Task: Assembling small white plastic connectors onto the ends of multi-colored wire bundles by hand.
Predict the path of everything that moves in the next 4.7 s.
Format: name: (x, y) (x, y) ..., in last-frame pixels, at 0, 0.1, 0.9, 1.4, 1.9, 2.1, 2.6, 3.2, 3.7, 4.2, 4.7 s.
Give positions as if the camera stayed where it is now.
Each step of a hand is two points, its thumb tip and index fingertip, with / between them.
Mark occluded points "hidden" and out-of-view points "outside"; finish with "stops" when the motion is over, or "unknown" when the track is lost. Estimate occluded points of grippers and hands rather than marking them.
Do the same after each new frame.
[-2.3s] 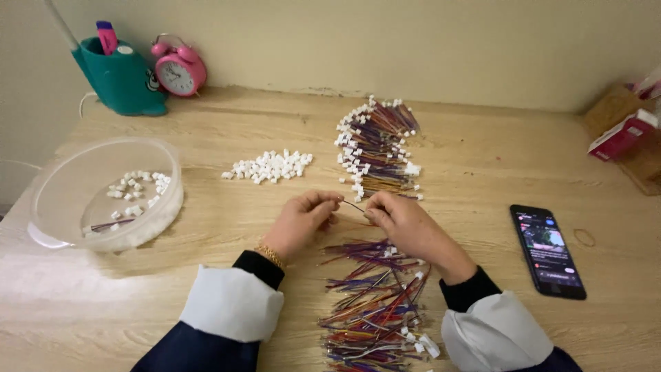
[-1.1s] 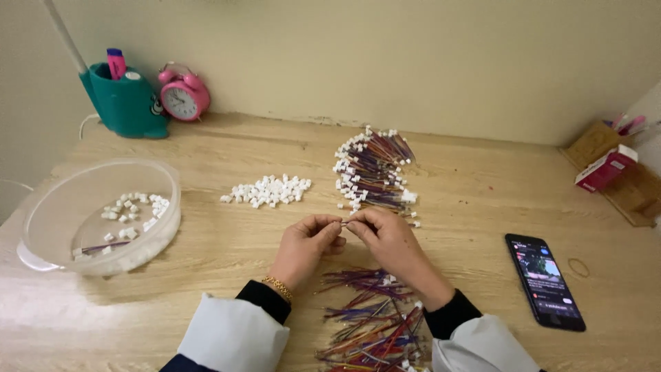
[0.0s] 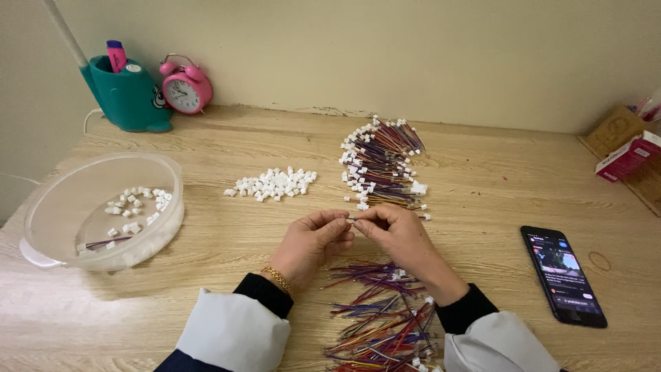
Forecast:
left hand: (346, 220)/(349, 216) (344, 218)/(346, 215) (346, 222)/(347, 222) (345, 221)/(349, 222) (329, 213)/(332, 209) (344, 223)/(346, 221) (348, 222)/(350, 225) (350, 221)/(351, 228) (350, 223)/(355, 221) (344, 222)/(345, 227) (346, 221)/(351, 221)

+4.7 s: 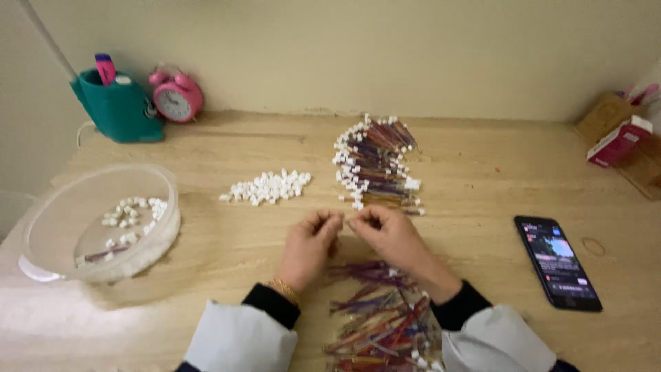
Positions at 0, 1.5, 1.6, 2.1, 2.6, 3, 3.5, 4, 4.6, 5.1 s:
dark wire pair: (346, 220) (346, 225) (346, 225) (344, 225) (346, 223) (346, 223) (347, 223) (349, 222) (366, 215) hidden
white plastic connector: hidden (337, 222) (337, 222) (334, 217) (337, 220) (338, 221) (339, 221) (344, 221) (357, 216) hidden
left hand: (338, 221)/(344, 220) (332, 221)/(340, 213) (333, 223)/(340, 213) (332, 219)/(337, 212) (332, 220)/(339, 218) (333, 220)/(341, 218) (336, 222)/(343, 218) (342, 223)/(345, 220) (328, 252)/(330, 240) (331, 250)/(326, 242)
right hand: (353, 223)/(352, 224) (352, 227)/(351, 228) (353, 227)/(351, 227) (353, 226)/(351, 226) (354, 227)/(351, 225) (352, 226)/(351, 225) (352, 227)/(352, 225) (353, 226)/(352, 225) (369, 216)/(365, 212) (349, 231)/(342, 227)

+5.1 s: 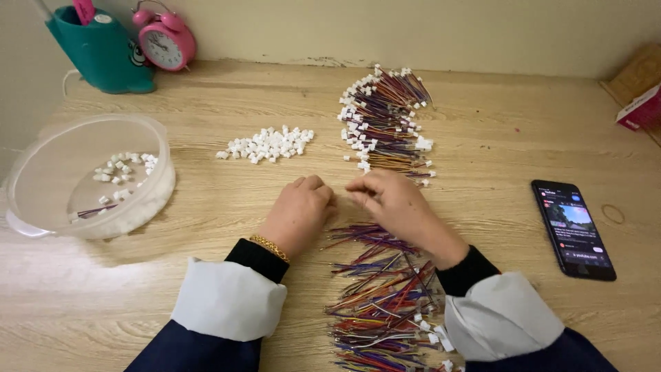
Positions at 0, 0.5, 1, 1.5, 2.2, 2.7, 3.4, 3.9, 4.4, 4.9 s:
orange wire pair: hidden (345, 193) (344, 186) (348, 186) (357, 182) (358, 179) (351, 177) (352, 179) stops
left hand: (334, 213)/(329, 205) (344, 192)/(342, 189) (341, 182)/(342, 187) (344, 185)/(343, 185) (306, 158)/(300, 148) (306, 155)/(296, 150) (332, 172)/(340, 170) (333, 174)/(342, 171) stops
right hand: (354, 193)/(347, 188) (353, 194)/(347, 194) (351, 185)/(345, 184) (352, 184)/(347, 187) (359, 182)/(356, 185) (360, 178)/(356, 182) (360, 180)/(353, 181) stops

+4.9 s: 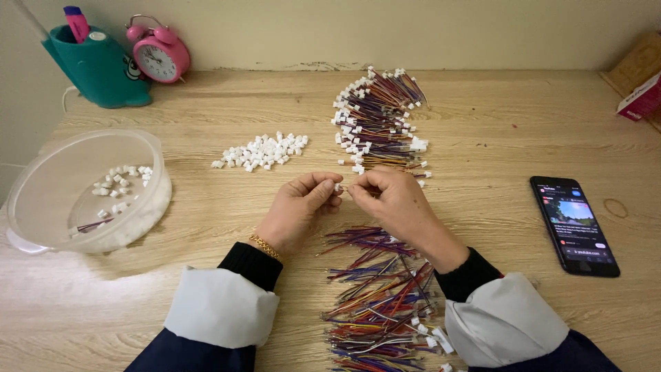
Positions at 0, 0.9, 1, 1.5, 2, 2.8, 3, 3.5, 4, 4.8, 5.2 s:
orange wire pair: (345, 187) (354, 187) (357, 190) (369, 196) (370, 186) (372, 168) stops
white plastic connector: (338, 187) (344, 186) (347, 189) (355, 196) (352, 184) (345, 165) stops
purple wire pair: hidden hidden hidden hidden hidden hidden (339, 242) (346, 212) (345, 215) (339, 207) (342, 214)
left hand: (332, 182)/(338, 178) (298, 164)/(297, 152) (301, 163)/(300, 150) (297, 159)/(297, 161) (296, 153)/(298, 151) (310, 160)/(312, 162) (312, 171)/(312, 171) (331, 202)/(337, 193) (338, 202)/(340, 198) (330, 200)/(335, 190) (332, 202)/(335, 191)
right hand: (352, 188)/(350, 193) (362, 188)/(357, 189) (366, 192)/(362, 192) (374, 200)/(377, 184) (363, 157)/(366, 152) (358, 230)/(360, 228) (360, 236)/(364, 233) (372, 211)/(368, 213) (373, 214)/(367, 213) (356, 206)/(352, 207) (357, 209)/(355, 213)

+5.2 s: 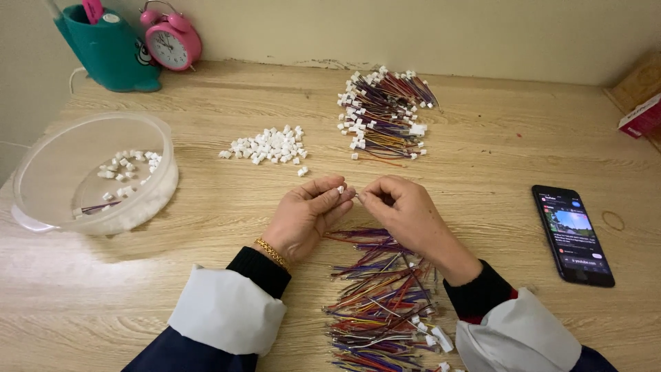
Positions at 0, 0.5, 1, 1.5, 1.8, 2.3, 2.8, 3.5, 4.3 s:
purple wire pair: (356, 194) (358, 195) (359, 195) (359, 197) (360, 196) (380, 172) stops
white plastic connector: (341, 189) (344, 192) (344, 192) (349, 196) (351, 195) (367, 170) stops
red wire pair: hidden hidden hidden hidden hidden hidden hidden (343, 232) (348, 210)
white plastic connector: (303, 172) (303, 172) (303, 172) (303, 172) (303, 172) hidden hidden (318, 179) hidden
left hand: (338, 191)/(342, 181) (342, 195)/(347, 185) (343, 196)/(347, 185) (349, 198)/(351, 188) (350, 197)/(352, 188) (302, 171)/(301, 156) (310, 175)/(306, 169) (316, 179)/(318, 171) (324, 177)/(329, 181)
right hand: (364, 198)/(361, 201) (364, 198)/(363, 202) (364, 198)/(364, 203) (362, 199)/(362, 203) (363, 197)/(362, 202) (383, 179)/(381, 177) (370, 197)/(367, 193) (359, 233)/(368, 233) (358, 212)/(369, 216)

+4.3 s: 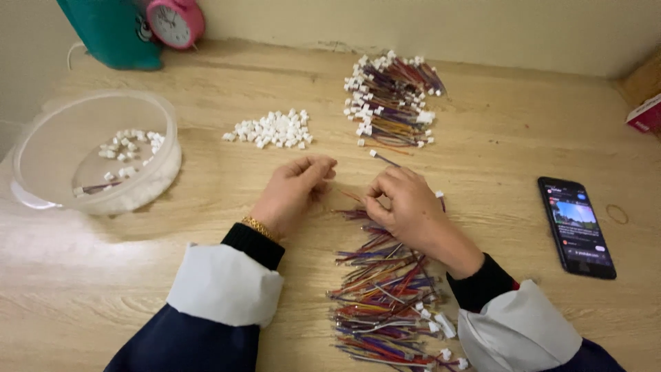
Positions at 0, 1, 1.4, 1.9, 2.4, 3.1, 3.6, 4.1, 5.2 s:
red wire pair: (353, 196) (365, 180) (363, 183) (365, 184) (365, 185) (366, 188) (366, 190) (368, 183) (397, 163)
white plastic connector: hidden (349, 177) (350, 178) (353, 182) (353, 182) (355, 184) (359, 186) (358, 181) (371, 152)
left hand: (330, 163)/(335, 167) (347, 178)/(354, 167) (346, 178)/(352, 169) (353, 187)/(361, 172) (349, 186)/(357, 177) (352, 187)/(360, 178) (356, 189)/(362, 180) (353, 182)/(353, 171) (330, 163)/(340, 161)
right hand: (364, 198)/(375, 203) (375, 180)/(371, 182) (373, 182)/(369, 185) (373, 187)/(373, 186) (374, 190)/(376, 189) (373, 189)/(375, 190) (371, 190)/(374, 193) (375, 182)/(372, 186) (389, 211)/(393, 209)

